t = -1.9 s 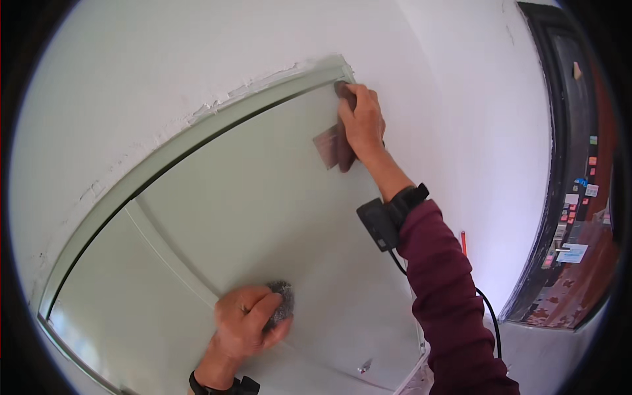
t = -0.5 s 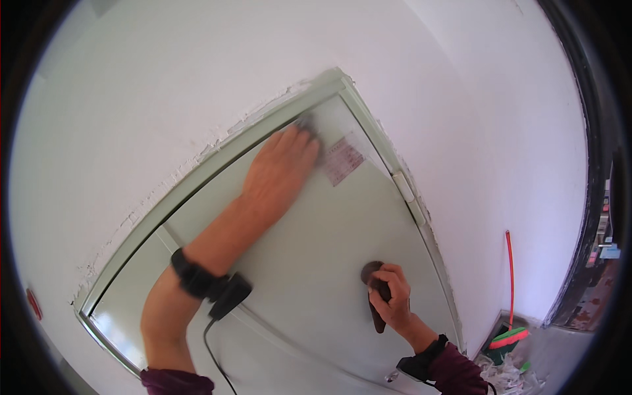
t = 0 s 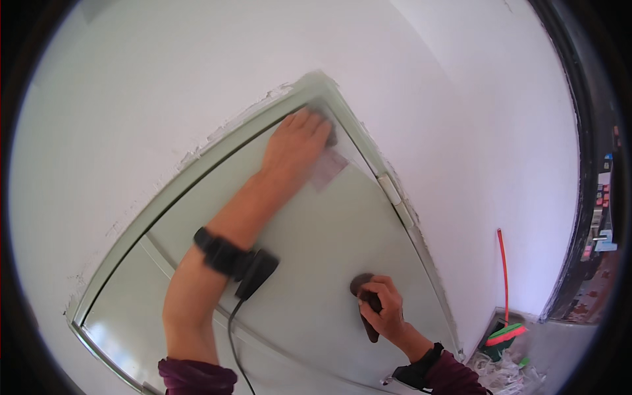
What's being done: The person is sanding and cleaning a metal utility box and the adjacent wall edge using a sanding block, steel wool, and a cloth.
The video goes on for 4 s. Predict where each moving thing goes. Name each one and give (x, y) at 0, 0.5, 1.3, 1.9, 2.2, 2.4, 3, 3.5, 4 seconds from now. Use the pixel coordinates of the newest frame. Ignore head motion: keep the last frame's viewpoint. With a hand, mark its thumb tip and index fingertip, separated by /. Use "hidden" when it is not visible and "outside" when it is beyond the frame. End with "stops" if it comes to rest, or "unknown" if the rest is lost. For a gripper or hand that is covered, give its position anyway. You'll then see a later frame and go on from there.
gray steel wool scrubber: (321, 114) (314, 98) (332, 113) (326, 101) (315, 99) (324, 118) (310, 115) (331, 118) (361, 142)
brown cloth: (366, 302) (370, 308) (372, 324) (376, 326) (370, 328) (371, 328) (376, 331) (376, 333) (372, 335)
left hand: (311, 138)/(325, 120) (302, 124)/(316, 113) (321, 142)/(333, 130) (320, 136)/(335, 127) (308, 125)/(322, 113) (315, 141)/(327, 131) (301, 142)/(314, 131) (316, 141)/(329, 134) (348, 165)/(359, 163)
right hand: (366, 299)/(366, 290) (366, 307)/(367, 297) (365, 325)/(365, 312) (371, 330)/(372, 315) (364, 334)/(364, 320) (365, 331)/(366, 317) (369, 331)/(370, 323) (370, 339)/(370, 327) (365, 340)/(367, 328)

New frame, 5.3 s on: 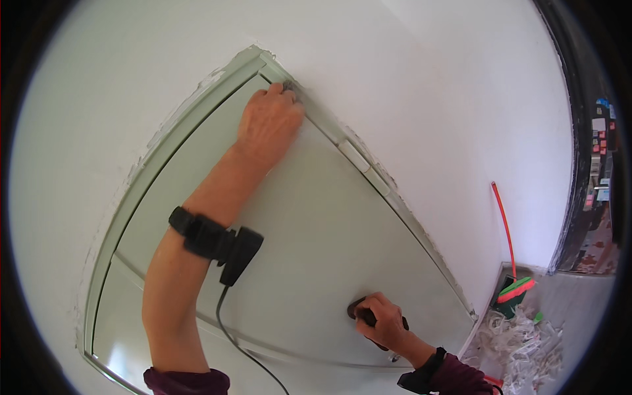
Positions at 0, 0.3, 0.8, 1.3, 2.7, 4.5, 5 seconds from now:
gray steel wool scrubber: (290, 90) (281, 77) (335, 134) (284, 83) (256, 84) (306, 118) (370, 182)
brown cloth: (365, 316) (365, 316) (365, 316) (367, 317) (373, 316) (377, 348) (392, 353)
left hand: (291, 124)/(294, 125) (297, 141)/(298, 140) (317, 147)/(319, 151) (293, 127)/(295, 123) (256, 100)/(261, 99) (325, 161)/(326, 163) (367, 204)/(366, 205)
right hand: (358, 321)/(360, 308) (358, 322)/(360, 309) (358, 324)/(359, 311) (362, 320)/(365, 312) (367, 320)/(369, 311) (369, 356)/(373, 345) (386, 360)/(389, 351)

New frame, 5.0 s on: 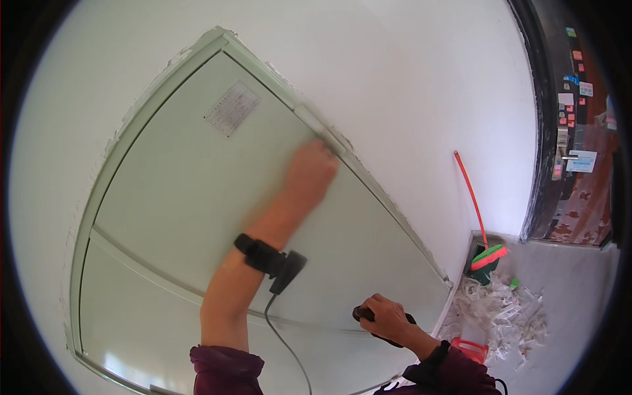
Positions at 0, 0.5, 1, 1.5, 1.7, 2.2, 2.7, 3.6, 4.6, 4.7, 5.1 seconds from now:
gray steel wool scrubber: (327, 145) (365, 196) (270, 290) (232, 293) (236, 286) (234, 284) (235, 280) (238, 285) (276, 286) (282, 285) (324, 286)
brown cloth: (367, 315) (407, 308) (191, 193) (289, 149) (272, 168) (277, 138) (237, 120) (266, 87) (337, 252) (334, 258) (333, 274)
left hand: (325, 166)/(324, 167) (359, 208)/(359, 209) (265, 311)/(272, 297) (242, 308)/(236, 297) (251, 300)/(243, 289) (247, 302)/(238, 289) (248, 300)/(243, 288) (250, 302)/(242, 290) (256, 286)/(264, 270) (263, 286)/(271, 269) (301, 286)/(309, 266)
right hand: (362, 322)/(364, 313) (399, 290)/(400, 282) (195, 211)/(183, 185) (282, 134)/(288, 115) (269, 151)/(268, 133) (269, 118)/(270, 101) (224, 85)/(222, 70) (250, 67)/(245, 54) (316, 250)/(310, 222) (319, 256)/(310, 241) (312, 264)/(316, 248)

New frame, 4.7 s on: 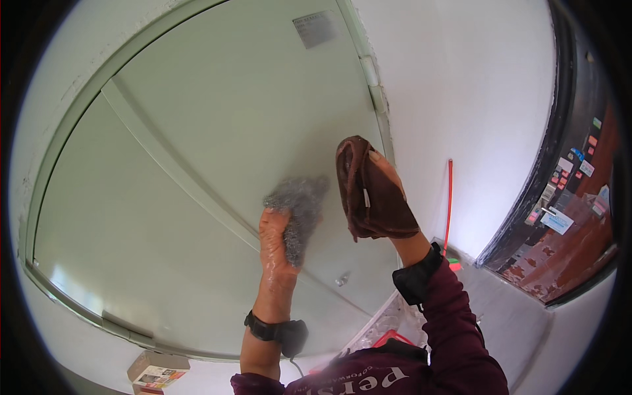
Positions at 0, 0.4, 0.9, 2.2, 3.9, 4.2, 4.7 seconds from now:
gray steel wool scrubber: (298, 209) (337, 223) (337, 222) (320, 33) (342, 45) (346, 31) (355, 26)
brown cloth: (370, 193) (350, 212) (347, 248) (225, 239) (229, 263) stops
left hand: (281, 204)/(289, 192) (319, 215)/(323, 200) (323, 216)/(332, 200) (233, 242)/(235, 233) (227, 269)/(226, 261) (230, 267)/(232, 259) (229, 262)/(233, 255)
right hand: (354, 187)/(354, 169) (334, 197)/(339, 183) (373, 192)/(357, 180) (313, 41)/(321, 25) (334, 37)/(344, 24) (338, 30)/(348, 23) (347, 28)/(358, 12)

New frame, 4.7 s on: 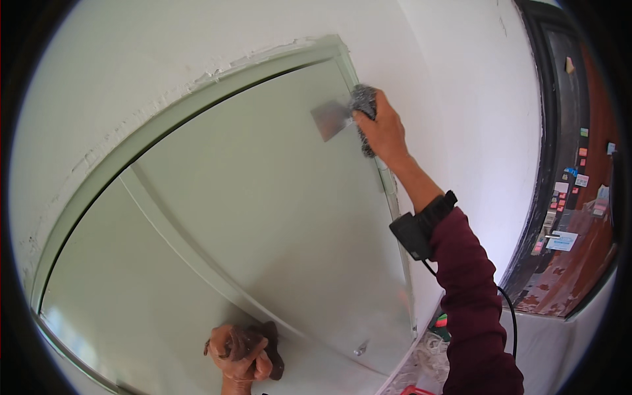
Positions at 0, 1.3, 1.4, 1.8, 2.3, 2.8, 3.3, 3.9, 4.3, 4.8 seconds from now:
gray steel wool scrubber: (363, 110) (336, 118) (341, 102) (360, 84) (354, 94) (345, 98) (354, 90) (352, 95) (349, 92) (345, 65)
left hand: (259, 350)/(262, 343) (258, 353)/(259, 345) (256, 354)/(262, 344) (259, 351)/(262, 344) (261, 349)/(264, 343) (264, 352)/(268, 346) (262, 355)/(269, 349) (268, 339)/(254, 348) stops
right hand: (356, 112)/(365, 93) (339, 115)/(349, 103) (341, 105)/(351, 95) (347, 95)/(355, 90) (359, 101)/(350, 89) (350, 98)/(341, 85) (348, 97)/(348, 84) (349, 95)/(342, 84) (351, 97)/(344, 84) (338, 69)/(344, 57)

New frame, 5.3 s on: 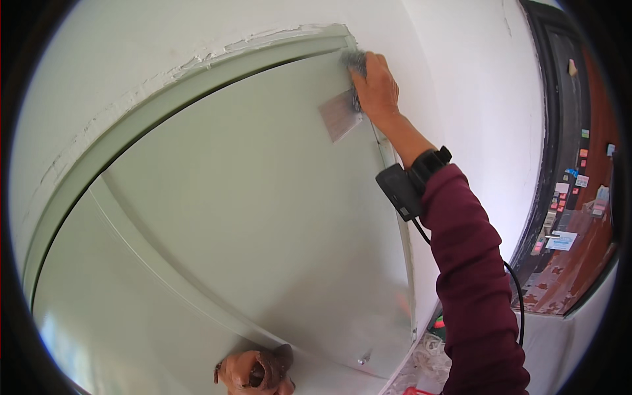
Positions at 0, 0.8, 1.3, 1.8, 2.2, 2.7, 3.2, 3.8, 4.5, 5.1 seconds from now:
gray steel wool scrubber: (355, 71) (362, 124) (333, 162) (354, 195) (378, 138) (380, 114) (377, 131) (392, 192) (393, 183) (405, 188)
left hand: (270, 357)/(261, 371) (263, 368)/(269, 362) (266, 373)/(273, 367) (262, 374)/(269, 364) (260, 369)/(267, 361) (276, 370)/(279, 367) (273, 366)/(270, 363) (274, 370)/(278, 364) (276, 371)/(280, 366) (263, 374)/(267, 365)
right hand: (349, 77)/(359, 64) (345, 144)/(354, 125) (335, 154)/(337, 132) (356, 196)/(351, 176) (377, 139)/(379, 129) (385, 138)/(383, 131) (381, 137)/(385, 129) (401, 198)/(396, 183) (401, 185)/(394, 171) (407, 200)/(408, 184)

